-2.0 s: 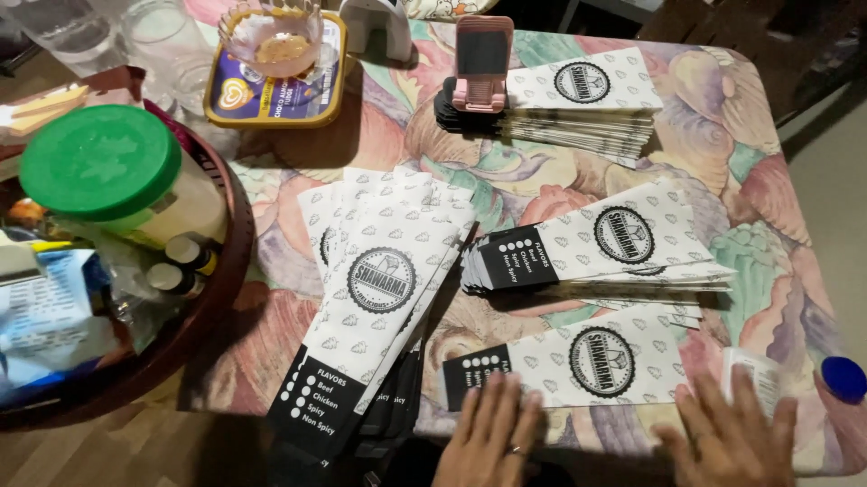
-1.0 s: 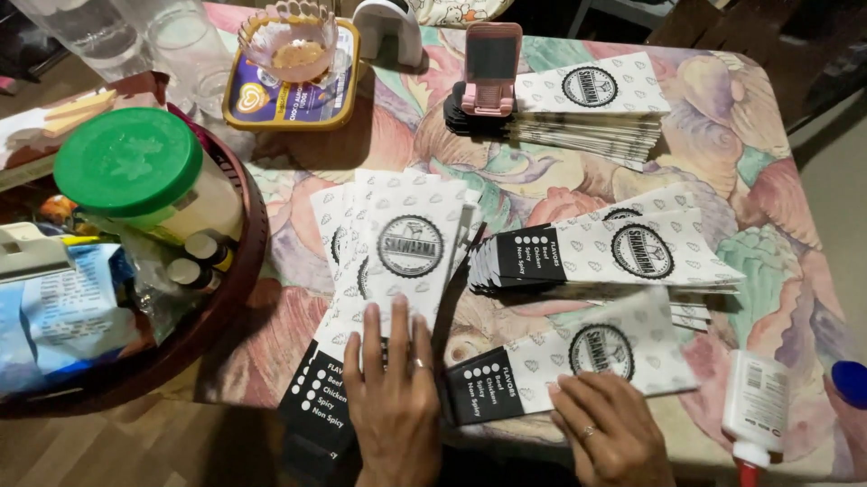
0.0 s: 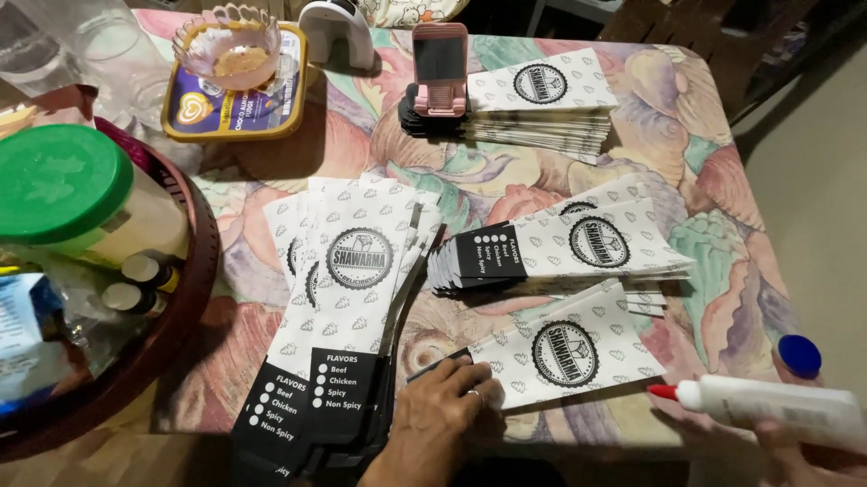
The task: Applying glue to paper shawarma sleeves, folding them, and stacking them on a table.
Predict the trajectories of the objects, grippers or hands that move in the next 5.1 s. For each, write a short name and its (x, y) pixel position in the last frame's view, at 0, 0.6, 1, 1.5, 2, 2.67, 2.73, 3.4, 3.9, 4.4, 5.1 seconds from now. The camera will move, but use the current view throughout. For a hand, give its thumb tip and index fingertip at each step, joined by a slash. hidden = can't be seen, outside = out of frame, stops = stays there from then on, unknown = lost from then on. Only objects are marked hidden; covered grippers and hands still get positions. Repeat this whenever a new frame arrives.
white glue bottle with red tip: (765, 406) (733, 392) (710, 395) (511, 421) (721, 367) (714, 359) (714, 359) (711, 359) (770, 377) (706, 398) (745, 385)
printed paper shawarma sleeve: (355, 295) (355, 295) (355, 295) (355, 295) (355, 295) (355, 295) (355, 295) (428, 327) (534, 357) (533, 359) (538, 353)
left hand: (490, 400)/(494, 391) (468, 364)/(464, 369) (470, 362)/(462, 362) (464, 356)/(459, 363) (480, 434)/(503, 394) (465, 449)/(455, 398) (481, 453)/(444, 397) (368, 386)/(351, 350) (480, 387)/(475, 370) (483, 391)/(482, 380) (477, 358)/(466, 362)
right hand: (757, 412)/(789, 369) (724, 388)/(770, 371) (695, 397)/(765, 368) (511, 448)/(514, 408) (700, 398)/(735, 360) (622, 429)/(655, 360) (615, 420)/(657, 349) (717, 369)/(731, 342) (767, 380)/(732, 374) (724, 382)/(709, 392) (770, 379)/(731, 385)

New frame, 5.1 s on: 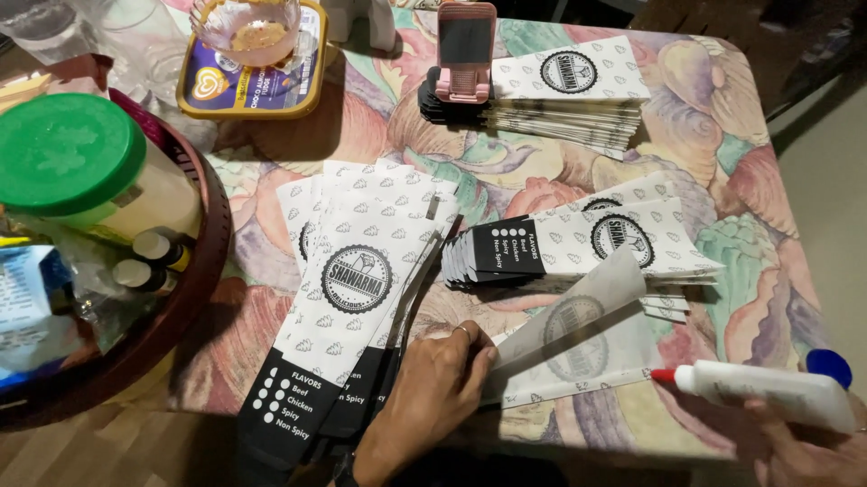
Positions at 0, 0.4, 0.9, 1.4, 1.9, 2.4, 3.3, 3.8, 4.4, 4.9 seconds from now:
white glue bottle with red tip: (761, 391) (594, 404) (605, 399) (742, 366) (738, 374) (737, 373) (736, 371) (783, 404) (772, 408) (622, 415)
printed paper shawarma sleeve: (551, 348) (560, 342) (565, 356) (556, 365) (549, 360) (555, 426) (580, 231) stops
printed paper shawarma sleeve: (343, 313) (343, 313) (343, 313) (343, 313) (343, 313) (343, 313) (554, 368) (561, 358) (559, 362) (554, 364)
left hand: (490, 349)/(478, 352) (495, 343)/(483, 351) (502, 357)/(490, 366) (529, 425)/(536, 394) (502, 470)/(446, 394) (495, 420)/(469, 440) (516, 398)/(515, 380) (501, 381)/(502, 381) (486, 383)/(489, 368) (496, 358)/(480, 360)
right hand: (789, 387)/(746, 390) (579, 419)/(587, 384) (604, 418)/(606, 376) (718, 389)/(751, 362) (630, 414)/(670, 345) (662, 315)/(668, 280) (728, 383)/(784, 344) (775, 394)/(773, 399) (763, 419)/(801, 404) (614, 431)/(621, 396)

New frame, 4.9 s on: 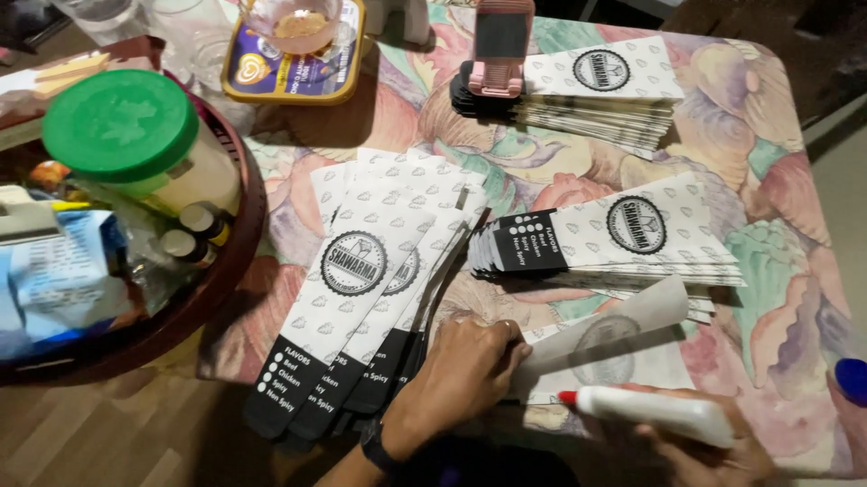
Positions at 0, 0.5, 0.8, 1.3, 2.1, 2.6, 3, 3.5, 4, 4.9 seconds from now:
white glue bottle with red tip: (650, 411) (565, 405) (782, 375) (769, 370) (769, 370) (779, 369) (788, 372) stops
printed paper shawarma sleeve: (583, 357) (588, 353) (579, 357) (576, 356) (576, 358) (577, 355) (581, 355) (580, 359) (582, 367) (623, 236)
printed paper shawarma sleeve: (337, 295) (337, 295) (337, 295) (337, 295) (337, 295) (337, 295) (337, 295) (337, 295) (337, 295) (607, 294)
left hand: (525, 348)/(508, 350) (525, 347)/(512, 349) (535, 390)/(525, 384) (502, 395)/(499, 392) (511, 410)/(525, 395) (515, 416)/(520, 390) (537, 420)/(535, 386) (562, 444)/(567, 396) (563, 406)/(558, 356) (355, 315)/(327, 287)
right hand: (640, 428)/(648, 394) (560, 422)/(566, 381) (781, 385)/(787, 384) (656, 409)/(654, 383) (646, 409)/(649, 387) (674, 435)/(698, 388) (685, 426)/(703, 392) (589, 395)/(595, 329) (610, 403)/(653, 314) (658, 347)/(629, 309)

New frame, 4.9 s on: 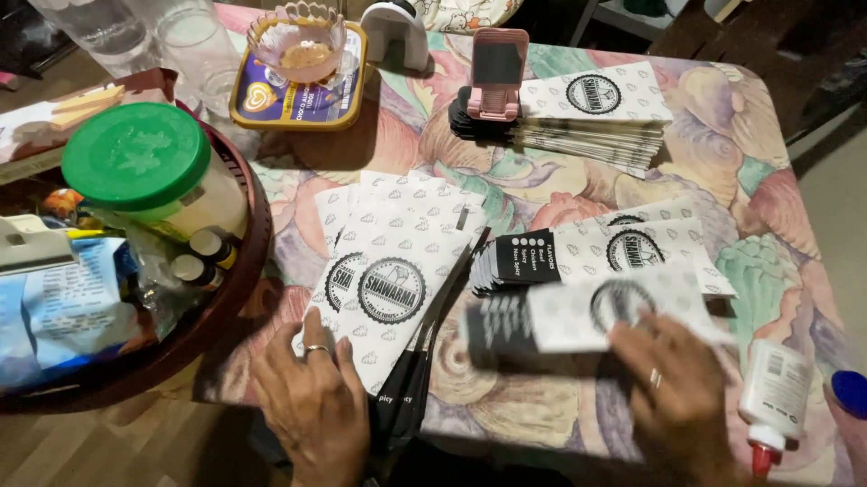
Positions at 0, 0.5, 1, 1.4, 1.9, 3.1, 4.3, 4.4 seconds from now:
white glue bottle with red tip: (774, 395) (779, 396) (778, 428) (779, 420) (730, 420) (755, 390) (758, 396) (759, 396)
printed paper shawarma sleeve: (596, 315) (576, 370) (578, 364) (577, 368) (577, 374) (576, 375) (607, 276) (607, 251)
printed paper shawarma sleeve: (375, 322) (377, 322) (377, 322) (377, 322) (377, 322) (377, 322) (394, 310) (599, 330)
left hand: (347, 340)/(319, 313) (521, 397)/(528, 380) (488, 394)/(508, 379) (473, 390)/(499, 370) (509, 366)/(496, 365) (531, 446)/(544, 411) (345, 379)/(327, 363) (336, 365)/(322, 356)
right hand: (648, 368)/(618, 331) (763, 407)/(830, 373) (772, 431)/(835, 414) (789, 433)/(833, 393) (729, 431)/(784, 419) (736, 407)/(756, 371) (644, 319)/(627, 290) (641, 382)/(615, 345)

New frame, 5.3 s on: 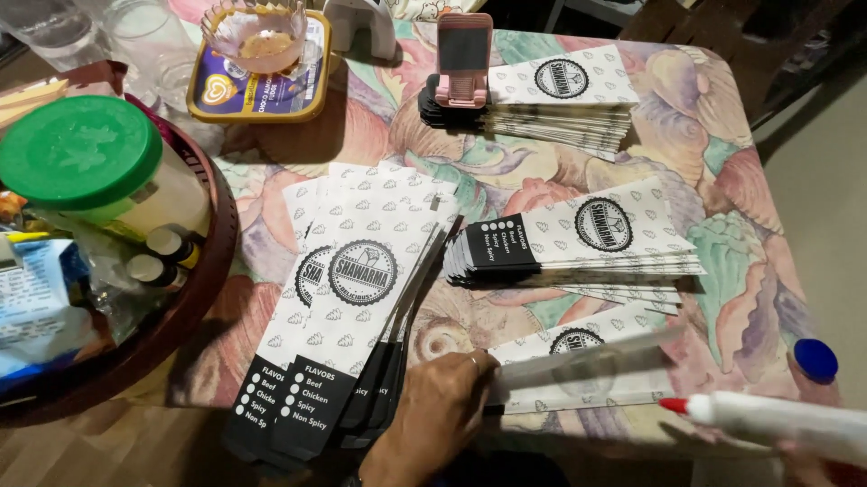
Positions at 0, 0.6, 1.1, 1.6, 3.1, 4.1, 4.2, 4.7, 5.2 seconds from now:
white glue bottle with red tip: (775, 422) (773, 415) (594, 421) (689, 409) (742, 386) (805, 407) (793, 409) (757, 419) (693, 415)
printed paper shawarma sleeve: (555, 368) (560, 366) (563, 362) (560, 369) (579, 235) stops
printed paper shawarma sleeve: (348, 306) (348, 306) (348, 306) (348, 306) (382, 301) (557, 366) (559, 366) stops
left hand: (490, 372)/(486, 376) (490, 360)/(481, 364) (486, 356)/(478, 360) (501, 406)/(491, 391) (341, 364)/(332, 346) (507, 397)/(504, 387) (501, 405)/(499, 376) (484, 383)/(483, 368) (493, 355)/(483, 355)
right hand: (762, 372)/(717, 389) (771, 415)/(814, 425) (575, 417)/(531, 410) (640, 382)/(620, 413) (596, 286)/(587, 246) (778, 411)/(809, 386) (807, 422)/(803, 375) (738, 427)/(783, 394) (675, 433)/(696, 404)

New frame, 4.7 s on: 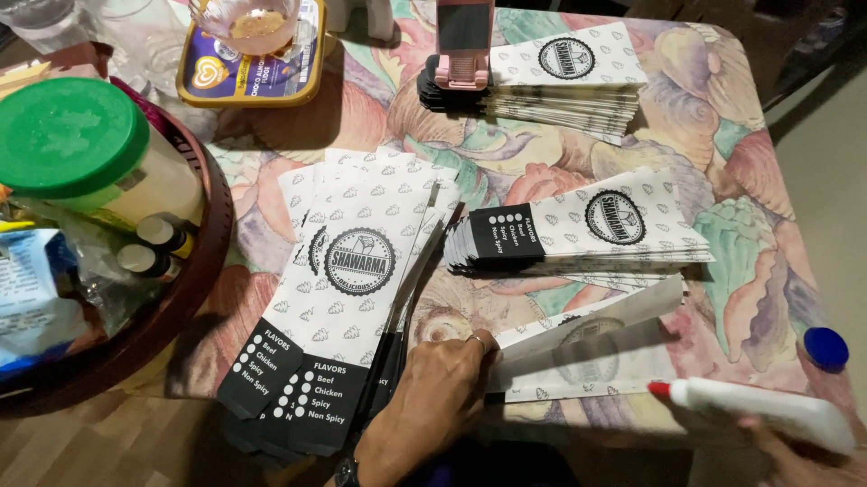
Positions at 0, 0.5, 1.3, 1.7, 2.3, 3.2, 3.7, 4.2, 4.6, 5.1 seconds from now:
white glue bottle with red tip: (759, 409) (694, 405) (619, 439) (644, 446) (749, 374) (722, 360) (787, 403) (747, 399) (764, 399) (554, 411)
printed paper shawarma sleeve: (564, 354) (564, 353) (560, 358) (553, 359) (545, 386) (588, 229) stops
printed paper shawarma sleeve: (351, 296) (351, 296) (351, 296) (351, 296) (351, 296) (551, 355) (556, 354) (561, 354) stops
left hand: (481, 372)/(481, 358) (491, 345)/(481, 345) (490, 400)/(502, 385) (478, 418)/(513, 394) (503, 425)/(495, 422) (496, 389)/(499, 370) (493, 389)/(500, 376) (490, 356)/(483, 357) (488, 350)/(480, 355) (484, 345)/(472, 352)
right hand: (739, 417)/(785, 383) (674, 423)/(697, 394) (618, 467)/(592, 393) (640, 459)/(641, 394) (742, 359)/(776, 330) (693, 368)/(700, 346) (739, 393)/(708, 391) (762, 405)/(753, 430) (753, 404)/(784, 417) (541, 431)/(550, 397)

